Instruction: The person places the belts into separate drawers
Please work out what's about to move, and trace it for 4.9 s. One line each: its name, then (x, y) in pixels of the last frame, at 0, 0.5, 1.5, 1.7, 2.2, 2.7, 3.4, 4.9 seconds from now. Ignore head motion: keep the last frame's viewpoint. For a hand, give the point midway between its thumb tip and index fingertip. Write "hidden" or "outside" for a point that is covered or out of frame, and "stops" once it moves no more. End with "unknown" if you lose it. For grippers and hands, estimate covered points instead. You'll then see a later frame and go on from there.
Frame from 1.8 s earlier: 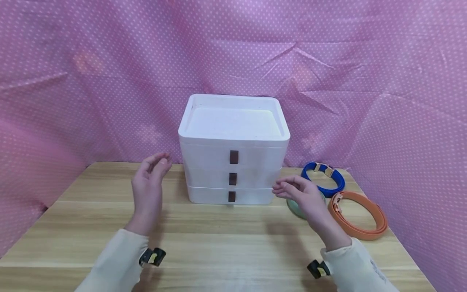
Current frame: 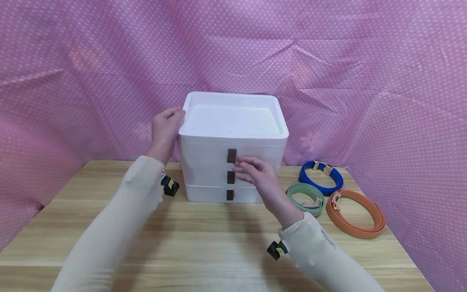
right hand: (236, 161) (233, 161) (225, 158) (226, 160) (229, 164) (229, 168) (228, 171) (228, 178)

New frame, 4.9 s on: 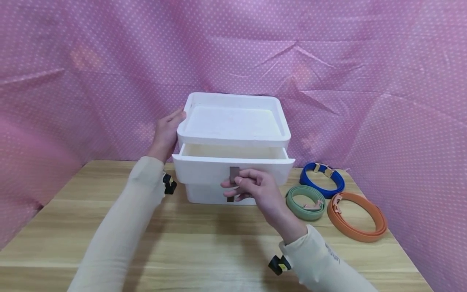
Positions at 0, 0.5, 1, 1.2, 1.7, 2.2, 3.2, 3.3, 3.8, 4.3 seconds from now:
right hand: (230, 179) (229, 180) (229, 182) (229, 184) (227, 186) (227, 186) (228, 190) stops

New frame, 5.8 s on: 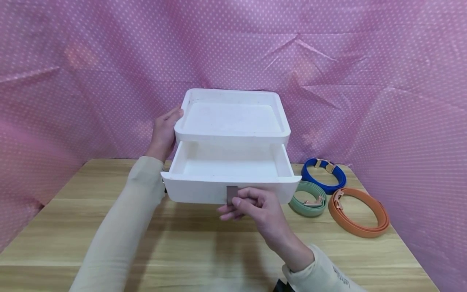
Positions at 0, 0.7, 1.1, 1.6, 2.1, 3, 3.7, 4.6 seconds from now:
right hand: (228, 201) (233, 216) (231, 213) (230, 213) (231, 214) (232, 215) (233, 219) (302, 209)

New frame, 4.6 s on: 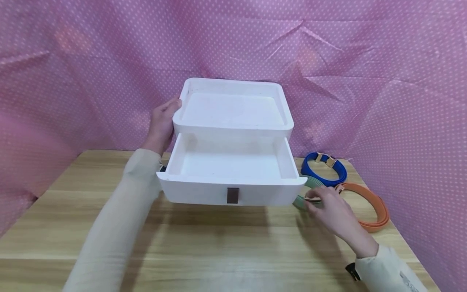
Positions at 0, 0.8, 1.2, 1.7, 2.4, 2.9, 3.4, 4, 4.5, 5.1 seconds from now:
coiled green belt: (309, 193) (309, 192) (308, 192) (313, 184) (316, 178) (320, 163) (321, 148) (302, 139) (279, 148) (253, 158)
right hand: (301, 201) (298, 200) (299, 201) (306, 195) (310, 187) (316, 173) (319, 160) (297, 154) (279, 164) (257, 173)

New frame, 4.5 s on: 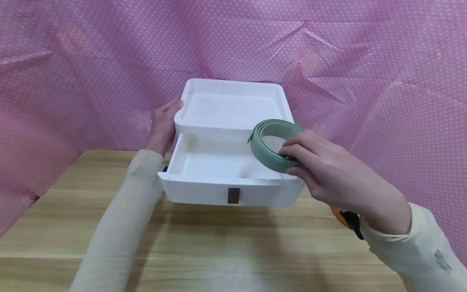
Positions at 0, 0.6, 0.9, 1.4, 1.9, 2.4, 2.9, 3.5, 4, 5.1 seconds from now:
coiled green belt: (277, 146) (252, 156) (247, 156) (245, 156) (243, 154) (242, 155) (242, 156) stops
right hand: (278, 162) (257, 171) (250, 169) (247, 167) (244, 166) (243, 169) (243, 165) (247, 162) (234, 203) (229, 216)

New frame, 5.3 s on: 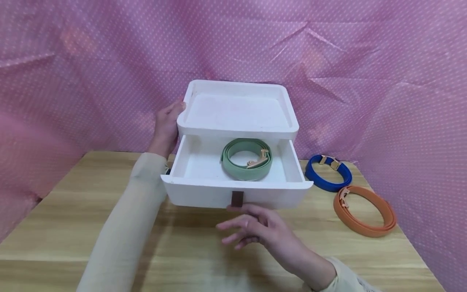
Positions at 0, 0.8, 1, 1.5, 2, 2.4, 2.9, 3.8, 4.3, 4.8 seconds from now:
right hand: (230, 214) (223, 205) (223, 203) (223, 199) (222, 195) (223, 196) (223, 195) (225, 190) (226, 188) (223, 193)

